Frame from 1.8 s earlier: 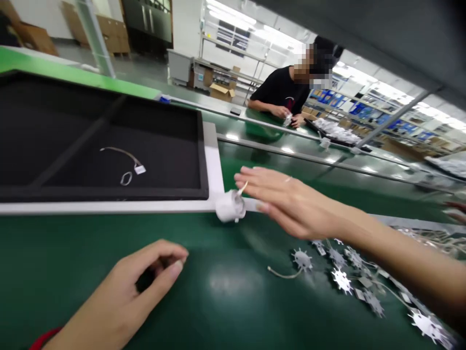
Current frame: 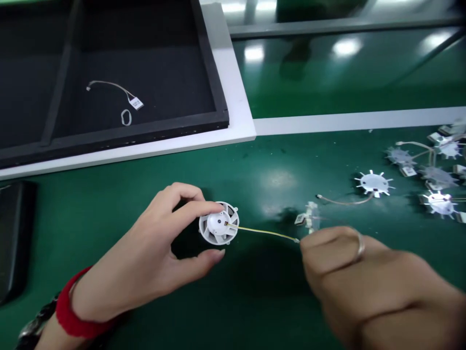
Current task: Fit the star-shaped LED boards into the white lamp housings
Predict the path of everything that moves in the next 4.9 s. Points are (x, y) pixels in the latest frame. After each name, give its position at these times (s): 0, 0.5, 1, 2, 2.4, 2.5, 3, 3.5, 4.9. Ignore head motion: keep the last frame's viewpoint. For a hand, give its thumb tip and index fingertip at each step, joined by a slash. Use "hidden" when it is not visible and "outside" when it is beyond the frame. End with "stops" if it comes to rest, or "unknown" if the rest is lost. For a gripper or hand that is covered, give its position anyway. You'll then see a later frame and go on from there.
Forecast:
star-shaped LED board with wire: hidden hidden (224, 281) (218, 225) (216, 222) (216, 221) (217, 222) (218, 222) (219, 226)
left hand: (213, 239)/(222, 210) (302, 335)/(303, 288) (225, 259)/(225, 224) (215, 228)/(227, 221) (213, 229)/(225, 205) (219, 238)/(225, 200) (208, 237)/(230, 202) (211, 236)/(233, 200) (225, 240)/(240, 210)

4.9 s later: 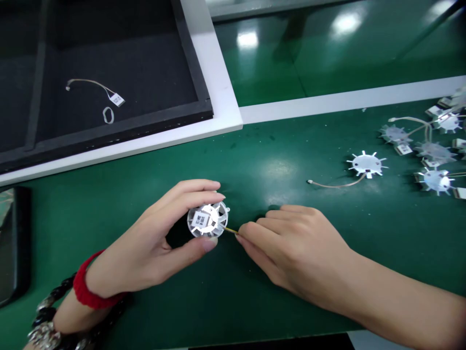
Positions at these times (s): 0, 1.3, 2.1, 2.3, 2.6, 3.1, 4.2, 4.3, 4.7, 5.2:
white round lamp housing: (208, 219) (215, 226) (220, 229) (220, 228) (220, 229) (219, 231) stops
star-shaped LED board with wire: (206, 218) (212, 224) (218, 229) (219, 228) (219, 229) (219, 231) (220, 232) (220, 232) (221, 232) (218, 235)
left hand: (211, 231)/(224, 201) (209, 230)/(210, 219) (220, 239)/(217, 231) (222, 240)/(217, 232) (223, 241)/(217, 233) (226, 239)/(219, 233) (223, 237)/(218, 234) (221, 237)/(219, 231) (222, 225)/(231, 209) (217, 251)/(218, 217)
right hand: (244, 233)/(260, 253) (246, 232)/(253, 240) (235, 236)/(234, 227) (237, 233)/(233, 228) (243, 225)/(237, 230) (242, 225)/(233, 233) (263, 223)/(259, 239) (264, 225)/(259, 240) (262, 222)/(259, 237) (248, 230)/(244, 221)

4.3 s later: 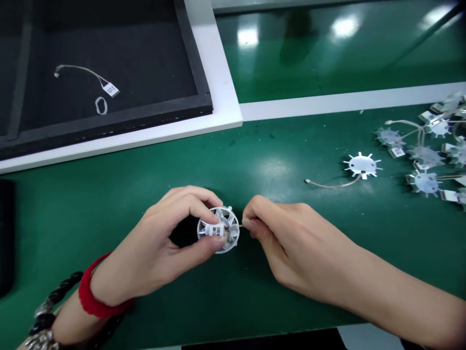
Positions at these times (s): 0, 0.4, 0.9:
left hand: (219, 235)/(217, 228) (219, 223)/(229, 206) (214, 249)/(216, 214)
right hand: (261, 224)/(256, 238) (259, 221)/(256, 235) (246, 228)/(242, 218)

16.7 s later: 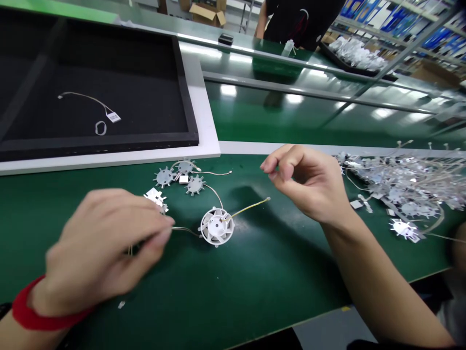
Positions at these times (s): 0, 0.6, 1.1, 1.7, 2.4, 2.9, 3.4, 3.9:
white round lamp housing: (217, 227) (219, 226) (217, 247) (210, 240) (222, 285) (214, 233) stops
star-shaped LED board with wire: (194, 184) (194, 184) (194, 184) (194, 184) (194, 184) (212, 188) (186, 273) (186, 264)
left hand: (163, 229)/(165, 233) (202, 249)/(218, 240) (209, 259)/(211, 255) (198, 251)/(204, 249) (213, 288)/(214, 298) (207, 247)/(209, 242) (211, 251)/(211, 214) (188, 237)/(204, 233)
right hand: (274, 178)/(286, 186) (265, 186)/(278, 199) (268, 192)/(289, 206) (231, 227)/(237, 236) (231, 224)/(221, 221) (242, 185)/(233, 186) (273, 316)/outside (233, 246)/(223, 249)

